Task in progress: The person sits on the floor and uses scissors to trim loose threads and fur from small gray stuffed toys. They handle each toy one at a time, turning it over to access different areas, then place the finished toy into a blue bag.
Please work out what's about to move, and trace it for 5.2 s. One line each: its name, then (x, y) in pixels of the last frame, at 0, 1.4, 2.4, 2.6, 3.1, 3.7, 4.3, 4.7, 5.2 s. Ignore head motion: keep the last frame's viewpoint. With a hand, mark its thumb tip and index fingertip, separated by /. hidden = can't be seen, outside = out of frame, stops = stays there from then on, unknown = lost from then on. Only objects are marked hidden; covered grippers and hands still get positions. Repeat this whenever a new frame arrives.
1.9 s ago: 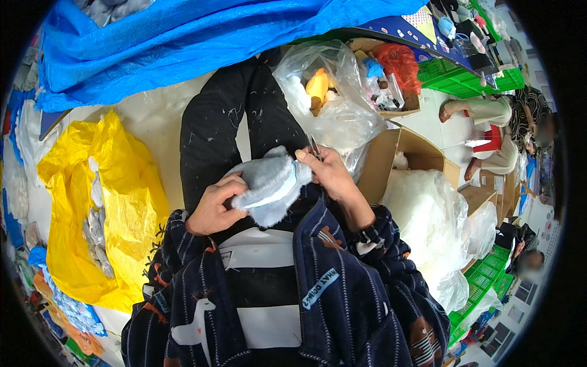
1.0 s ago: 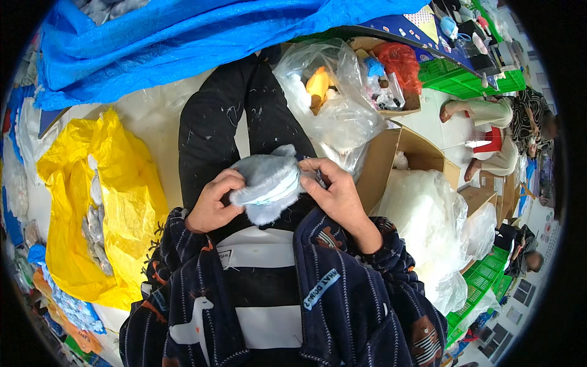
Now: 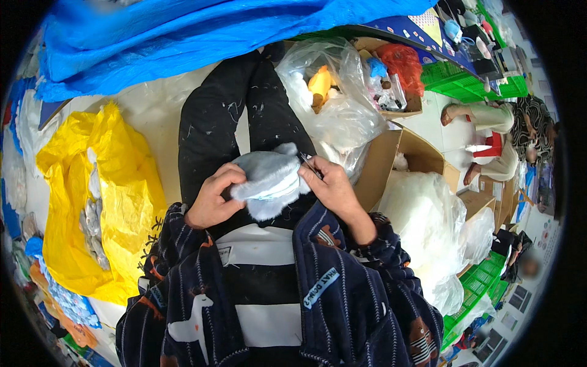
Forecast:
gray plush bear doll: (270, 181) (251, 174) (257, 159) (245, 149) (241, 149) (249, 145) (240, 141) (223, 135) (45, 234)
small metal thread snips: (311, 166) hidden hidden hidden (304, 117) (312, 129) hidden hidden hidden
left hand: (246, 201)/(243, 182) (231, 191)/(242, 177) (236, 170)/(237, 145) (214, 153)/(220, 134) (212, 145)/(227, 135) (228, 169)/(240, 148) (214, 159)/(220, 149) (201, 156)/(207, 143) (75, 236)/(70, 221)
right hand: (305, 168)/(310, 166) (264, 176)/(271, 163) (303, 134)/(295, 136) (291, 140)/(287, 125) (285, 126)/(281, 131) (280, 131)/(282, 127) (303, 120)/(295, 135) (256, 173)/(258, 158) outside

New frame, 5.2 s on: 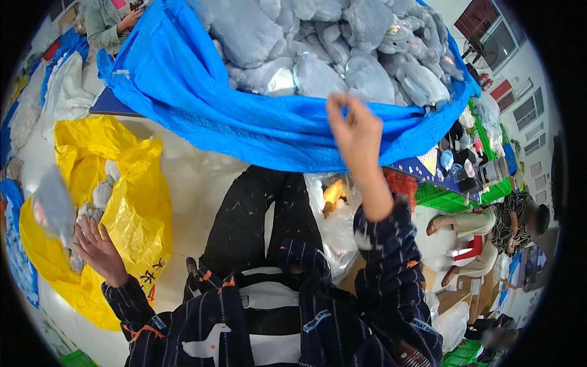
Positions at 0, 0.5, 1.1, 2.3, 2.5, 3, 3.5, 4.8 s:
gray plush bear doll: (319, 77) (365, 62) (260, 233) (261, 232) (263, 232) (264, 231) (237, 230) (234, 228)
small metal thread snips: hidden hidden (316, 219) hidden hidden (247, 233) (285, 228) (268, 232)
left hand: (86, 232)/(85, 216) (215, 217)/(219, 208) (241, 239)/(242, 219) (235, 238)/(238, 222) (236, 237)/(241, 231) (238, 240)/(243, 235) (207, 234)/(215, 229) (261, 238)/(253, 239)
right hand: (322, 114)/(328, 105) (377, 85)/(385, 81) (297, 219)/(293, 208) (297, 201)/(292, 210) (301, 203)/(295, 210) (242, 236)/(243, 222) (271, 232)/(272, 232) (272, 239)/(275, 225)

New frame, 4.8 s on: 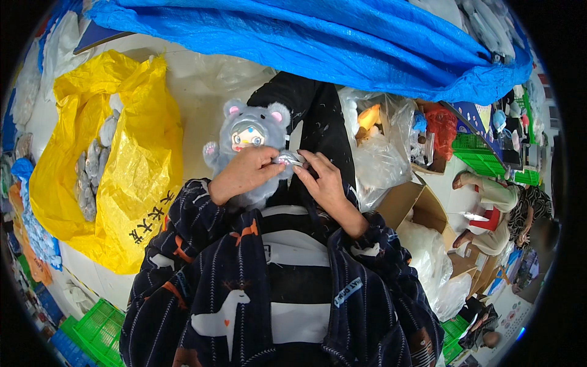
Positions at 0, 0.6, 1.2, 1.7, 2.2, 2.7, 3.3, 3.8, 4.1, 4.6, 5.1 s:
gray plush bear doll: (249, 154) (252, 153) (253, 152) (253, 152) (253, 152) (252, 150) (251, 151) (257, 153) (274, 143) (266, 130) (255, 125)
small metal thread snips: (292, 160) (298, 165) (293, 161) (290, 162) (301, 158) (301, 162) (301, 166) (307, 158) (329, 151) (308, 166) (301, 200)
left hand: (282, 168)/(272, 168) (284, 169)/(276, 167) (284, 170)/(275, 167) (284, 171)/(274, 168) (282, 172)/(274, 168) (284, 168)/(273, 168) (280, 159)/(275, 166) (233, 179)/(217, 155) (232, 173)/(240, 168) (247, 177)/(256, 165) (246, 154)/(253, 142)
right hand: (296, 170)/(301, 152) (298, 171)/(301, 157) (299, 170)/(305, 156) (297, 170)/(300, 155) (304, 160)/(301, 151) (297, 153)/(300, 155) (301, 169)/(305, 161) (292, 163)/(291, 167) (315, 159)/(307, 149) (286, 176)/(289, 178) (288, 187)/(295, 181)

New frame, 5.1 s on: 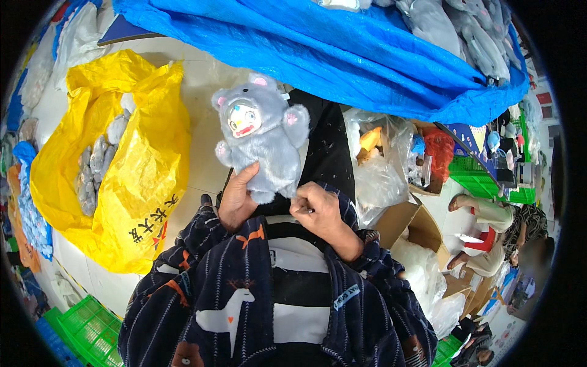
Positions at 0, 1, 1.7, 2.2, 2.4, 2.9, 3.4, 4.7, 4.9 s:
gray plush bear doll: (261, 139) (275, 148) (65, 161) (91, 174) stops
gray plush bear doll: (341, 4) (341, 4) (341, 4) (393, 6) (347, 105) (307, 198) (302, 197) (311, 193) (308, 191)
small metal thread snips: (305, 209) hidden hidden (488, 73) (414, 201) (351, 211) (334, 195) (338, 200) (334, 208)
left hand: (256, 164)/(262, 153) (257, 172)/(266, 161) (128, 160)/(133, 146) (259, 180)/(256, 162) (262, 228)/(240, 172) (287, 199)/(292, 181) (288, 204)/(297, 194) (293, 197)/(291, 191) (292, 200)/(289, 195)
right hand: (294, 197)/(300, 192) (313, 172)/(322, 153) (370, 2)/(374, 7) (438, 52)/(444, 62) (360, 197)/(375, 177) (328, 208)/(335, 200) (318, 198)/(319, 188) (319, 212)/(323, 207) (319, 210)/(325, 202)

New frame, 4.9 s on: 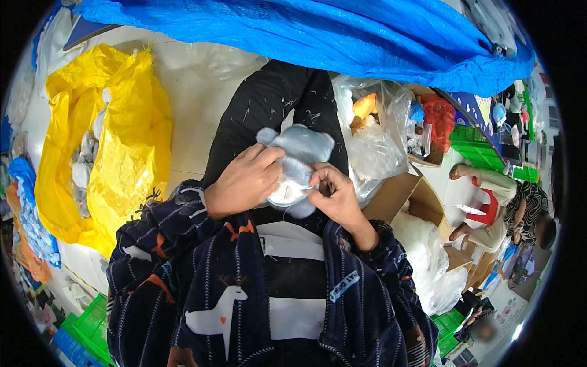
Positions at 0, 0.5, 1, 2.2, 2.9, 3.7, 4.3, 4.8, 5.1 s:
gray plush bear doll: (296, 169) (303, 180) (306, 174) (302, 186) (295, 179) (303, 158) (315, 147) (306, 151) (307, 151)
small metal thread snips: (325, 187) (349, 170) (327, 214) (322, 201) (331, 203) (365, 149) (369, 136) (343, 148) (345, 150)
left hand: (277, 181)/(274, 175) (293, 204)/(301, 165) (292, 193)/(300, 172) (310, 195)/(310, 191) (261, 115)/(273, 136) (260, 116)/(267, 128) (298, 159)/(293, 112) (308, 127)/(305, 120) (309, 128)/(305, 122)
right hand: (309, 190)/(314, 181) (330, 173)/(336, 170) (323, 200)/(325, 184) (319, 216)/(325, 198) (311, 206)/(318, 183) (351, 150)/(344, 155) (361, 132)/(351, 138) (339, 154)/(347, 131) (337, 162)/(342, 138)

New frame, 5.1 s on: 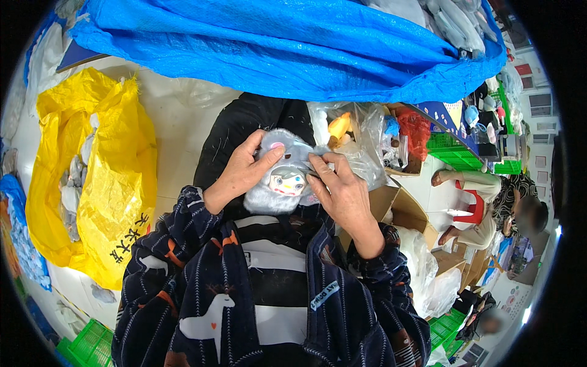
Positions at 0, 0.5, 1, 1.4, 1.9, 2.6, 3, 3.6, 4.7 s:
small metal thread snips: (316, 169) (313, 171) (311, 170) (306, 183) (298, 173) (361, 163) (348, 155) (334, 147) (322, 192)
left hand: (283, 152)/(279, 146) (285, 154)/(278, 148) (287, 157)/(280, 150) (284, 155)/(278, 149) (284, 162)/(278, 153) (269, 155)/(268, 149) (254, 141)/(265, 140) (264, 185)/(266, 164) (302, 194)/(303, 184)
right hand: (310, 181)/(313, 159) (310, 180)/(313, 159) (309, 179)/(309, 158) (303, 189)/(299, 169) (303, 175)/(305, 167) (337, 167)/(334, 173) (309, 159)/(310, 152) (321, 150)/(312, 152) (320, 197)/(326, 186)

